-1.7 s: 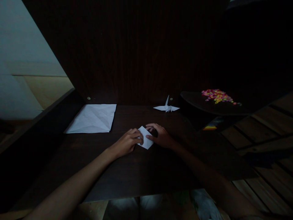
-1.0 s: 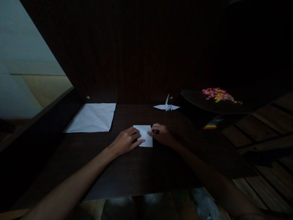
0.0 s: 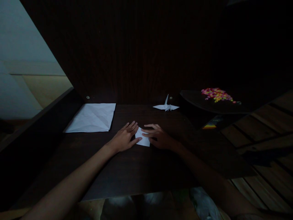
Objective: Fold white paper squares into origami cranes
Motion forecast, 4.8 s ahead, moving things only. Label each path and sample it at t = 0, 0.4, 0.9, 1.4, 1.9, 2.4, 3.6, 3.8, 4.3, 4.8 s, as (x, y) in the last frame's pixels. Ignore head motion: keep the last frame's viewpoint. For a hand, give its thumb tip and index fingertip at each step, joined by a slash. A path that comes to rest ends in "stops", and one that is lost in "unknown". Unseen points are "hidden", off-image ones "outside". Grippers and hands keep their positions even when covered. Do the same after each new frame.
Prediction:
white folded origami paper: (143, 137) (140, 134) (139, 130) (139, 131) (140, 130) (143, 135) (140, 130) (141, 130) (142, 136) (145, 140)
left hand: (141, 140)/(141, 127) (138, 137)/(141, 133) (139, 140)/(139, 136) (135, 135)/(140, 136) (136, 137)/(140, 136) (140, 141)/(143, 139) (140, 139)/(144, 135) (141, 139)/(144, 134) (139, 129)/(138, 134) (143, 132)/(143, 136)
right hand: (149, 140)/(140, 135) (146, 146)/(140, 136) (145, 138)/(140, 136) (145, 136)/(141, 136) (146, 139)/(140, 136) (147, 135)/(141, 130) (145, 138)/(141, 134) (146, 135)/(142, 134) (148, 131)/(146, 131) (146, 131)/(146, 134)

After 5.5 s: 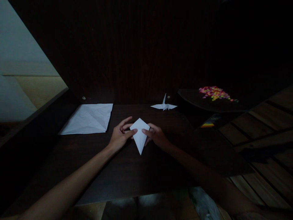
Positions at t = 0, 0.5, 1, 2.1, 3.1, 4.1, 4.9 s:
white folded origami paper: (140, 134) (143, 139) (153, 154) (142, 139) (141, 138) (141, 139) (142, 141)
left hand: (138, 130)/(132, 117) (136, 130)/(139, 128) (141, 134)/(140, 134) (139, 132)/(139, 131) (139, 132)/(139, 125) (143, 136)/(141, 132) (142, 135)/(140, 136)

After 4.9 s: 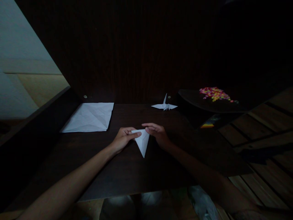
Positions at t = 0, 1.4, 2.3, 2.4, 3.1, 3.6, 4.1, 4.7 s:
white folded origami paper: (142, 140) (142, 139) (143, 136) (143, 134) (144, 132) (142, 137) stops
left hand: (142, 134)/(140, 135) (141, 133)/(140, 133) (139, 129)/(139, 131) (139, 129)/(139, 127) (143, 136)/(141, 125) (140, 129)/(142, 132) stops
right hand: (146, 129)/(143, 127) (142, 139)/(142, 125) (143, 137)/(144, 122) (144, 135)/(144, 122) (147, 131)/(145, 122) (145, 130)/(144, 126) (145, 128)/(148, 133) (146, 127)/(149, 132)

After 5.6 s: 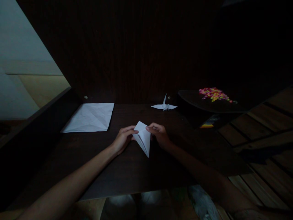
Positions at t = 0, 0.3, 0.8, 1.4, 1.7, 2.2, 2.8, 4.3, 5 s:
white folded origami paper: (143, 137) (143, 137) (144, 134) (141, 132) (139, 130) (141, 130) (141, 133) (138, 134) (138, 134)
left hand: (139, 132)/(141, 130) (137, 135)/(140, 134) (140, 131)/(139, 131) (135, 126)/(135, 125) (133, 122)/(132, 123) (134, 124)/(133, 126) (136, 125)/(137, 129) (135, 144)/(136, 132) (133, 139)/(135, 135)
right hand: (146, 128)/(149, 132) (148, 126)/(151, 131) (151, 126)/(150, 127) (150, 131)/(149, 131) (147, 127)/(148, 128) (150, 124)/(151, 128) (149, 125)/(150, 129) (148, 138)/(142, 130) (146, 138)/(143, 130)

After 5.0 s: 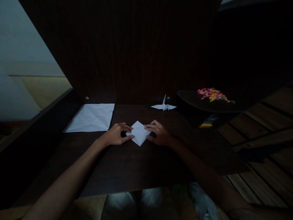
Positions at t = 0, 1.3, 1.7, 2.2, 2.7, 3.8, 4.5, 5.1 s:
white folded origami paper: (139, 133) (139, 134) (139, 135) (140, 139) (142, 139) (146, 129) (143, 130) (139, 128)
left hand: (134, 138)/(135, 135) (132, 134)/(136, 122) (131, 133)/(135, 123) (133, 132)/(135, 124) (137, 133)/(138, 126) (141, 139)/(145, 134) (129, 134)/(139, 130) (131, 129)/(131, 128)
right hand: (146, 137)/(143, 129) (148, 134)/(143, 128) (148, 135)/(143, 130) (147, 134)/(146, 132) (147, 131)/(149, 132) (153, 123)/(153, 133) (158, 123)/(156, 118) (150, 127)/(151, 127)

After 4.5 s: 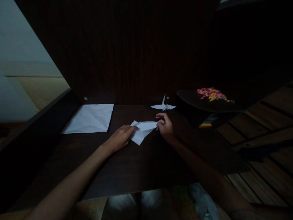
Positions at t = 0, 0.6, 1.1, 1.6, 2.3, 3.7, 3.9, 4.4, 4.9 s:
white folded origami paper: (142, 131) (138, 129) (138, 129) (135, 127) (135, 127) (136, 125) (137, 122) (137, 133) (139, 137)
left hand: (129, 135)/(138, 130) (131, 130)/(131, 128) (131, 131)/(136, 123) (135, 135)/(137, 127) (136, 136)/(139, 127) (133, 132)/(138, 122) (131, 129)/(135, 123) (136, 128)/(132, 118) (136, 137)/(137, 136)
right hand: (158, 124)/(155, 118) (150, 127)/(151, 128) (149, 130)/(145, 129) (143, 137)/(140, 127) (143, 140)/(139, 129) (149, 127)/(148, 127) (148, 130)/(150, 118) (145, 130)/(147, 120) (145, 133)/(144, 133)

